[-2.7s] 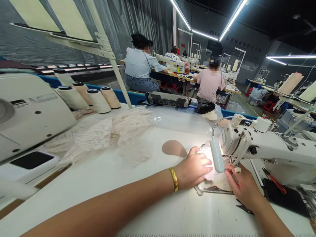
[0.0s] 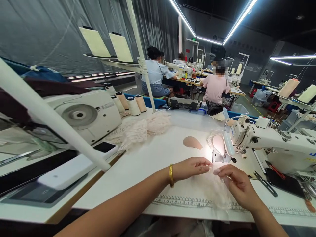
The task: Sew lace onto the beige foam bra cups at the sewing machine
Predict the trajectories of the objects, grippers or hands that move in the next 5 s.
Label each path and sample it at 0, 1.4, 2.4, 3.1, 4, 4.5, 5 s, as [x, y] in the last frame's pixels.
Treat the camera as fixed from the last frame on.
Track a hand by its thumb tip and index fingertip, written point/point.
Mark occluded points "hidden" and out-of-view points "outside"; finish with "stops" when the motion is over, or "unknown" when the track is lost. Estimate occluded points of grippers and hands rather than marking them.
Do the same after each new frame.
sheer cream lace piece: [217, 186] [212, 185] [217, 169] [218, 168] [220, 167] [220, 166] [218, 161]
left hand: [211, 171]/[210, 173] [214, 172]/[217, 159] [215, 167]/[210, 169] [217, 169]/[218, 169] [220, 163]/[219, 165] [221, 161]/[217, 164] [217, 155]/[218, 157]
right hand: [225, 177]/[218, 179] [215, 167]/[215, 170] [227, 167]/[219, 167] [229, 172]/[222, 174] [229, 165]/[225, 168] [230, 165]/[227, 168] [230, 163]/[226, 166]

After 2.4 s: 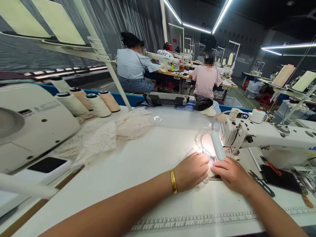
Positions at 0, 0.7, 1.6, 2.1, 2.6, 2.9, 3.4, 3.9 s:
sheer cream lace piece: [209, 174] [210, 172] [212, 170] [213, 169] [210, 163] [202, 166] [201, 184] [202, 184]
left hand: [206, 171]/[201, 174] [208, 173]/[210, 173] [212, 166]/[212, 167] [213, 163]/[209, 167] [209, 156]/[210, 158] [209, 201]/[214, 190] [185, 162]/[191, 171] [195, 167]/[201, 172]
right hand: [220, 170]/[211, 172] [223, 175]/[214, 179] [222, 167]/[218, 170] [223, 166]/[220, 170] [223, 165]/[219, 168] [211, 169]/[212, 155] [212, 195]/[222, 172] [216, 193]/[224, 174]

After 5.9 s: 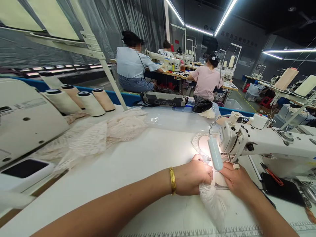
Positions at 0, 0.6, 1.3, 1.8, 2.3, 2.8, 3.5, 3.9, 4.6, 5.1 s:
sheer cream lace piece: [212, 194] [215, 186] [213, 181] [216, 174] [214, 171] [210, 171] [215, 177] [215, 175] stops
beige foam bra cup: [217, 178] [215, 175] [213, 175] [215, 172] [213, 169] [210, 169] [215, 176] [215, 174] stops
left hand: [202, 189]/[202, 192] [202, 178]/[201, 182] [207, 175]/[203, 182] [214, 170]/[212, 177] [209, 177]/[208, 175] [200, 188]/[200, 181] unknown
right hand: [226, 173]/[217, 174] [225, 174]/[217, 176] [223, 182]/[216, 188] [230, 172]/[222, 170] [229, 171]/[222, 165] [223, 176]/[216, 177] [226, 174]/[216, 167] [227, 171]/[216, 161] [230, 167]/[223, 166] [229, 171]/[221, 170]

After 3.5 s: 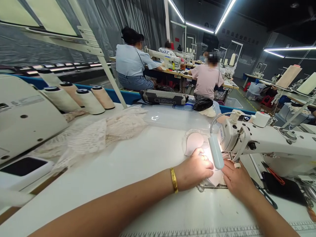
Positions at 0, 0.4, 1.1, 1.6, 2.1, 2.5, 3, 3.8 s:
sheer cream lace piece: [216, 176] [215, 174] [216, 173] [215, 173] [215, 174] [209, 168] [190, 198] [192, 189]
beige foam bra cup: [216, 175] [215, 173] [216, 172] [215, 173] [215, 173] [209, 166] hidden hidden
right hand: [227, 173]/[216, 166] [228, 170]/[216, 159] [231, 165]/[224, 165] [230, 170]/[222, 169] [226, 175]/[219, 177] [225, 172]/[217, 172] stops

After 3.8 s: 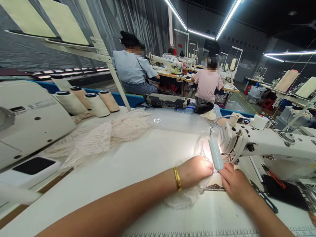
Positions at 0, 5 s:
left hand: [211, 172]/[208, 177] [192, 168]/[194, 170]
right hand: [225, 175]/[219, 177] [243, 175]/[236, 174]

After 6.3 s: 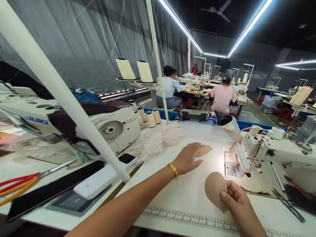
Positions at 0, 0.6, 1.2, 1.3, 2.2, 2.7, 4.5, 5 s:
beige foam bra cup: [216, 190] [244, 192] [243, 192] [245, 192] [240, 190] [223, 167] [221, 166] [221, 166]
beige foam bra cup: [203, 150] [198, 178] [199, 182] [199, 181] [191, 181] [191, 181] [191, 181] hidden
left hand: [201, 162]/[205, 153] [185, 182]/[199, 167] [190, 180]/[200, 178] [192, 177]/[196, 179] [200, 183]/[204, 176] [214, 157]/[213, 152] [195, 169]/[192, 158] [241, 143]/[239, 142]
right hand: [222, 192]/[217, 192] [252, 198]/[249, 189] [251, 195]/[248, 188] [253, 194]/[251, 187] [252, 192]/[244, 185] [233, 174]/[230, 167] [254, 167]/[251, 162] unknown

